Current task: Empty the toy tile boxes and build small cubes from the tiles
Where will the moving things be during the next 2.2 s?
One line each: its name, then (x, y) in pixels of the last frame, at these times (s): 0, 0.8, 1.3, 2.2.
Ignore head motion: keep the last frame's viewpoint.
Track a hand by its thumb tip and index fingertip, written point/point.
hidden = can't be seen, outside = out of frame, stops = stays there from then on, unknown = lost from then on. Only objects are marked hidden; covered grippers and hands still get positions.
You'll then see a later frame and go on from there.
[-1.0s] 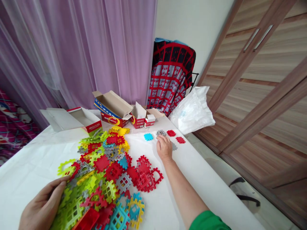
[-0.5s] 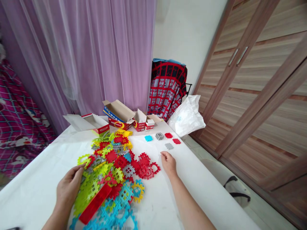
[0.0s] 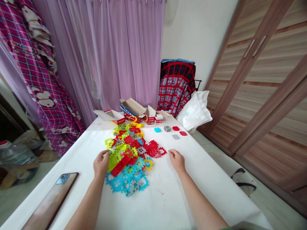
left hand: (107, 153)/(109, 152) (107, 160)/(109, 159) (108, 158)/(110, 158) (108, 154)/(109, 154)
right hand: (171, 153)/(168, 152) (170, 157)/(166, 155) (169, 157)/(165, 154) (155, 153)/(151, 151)

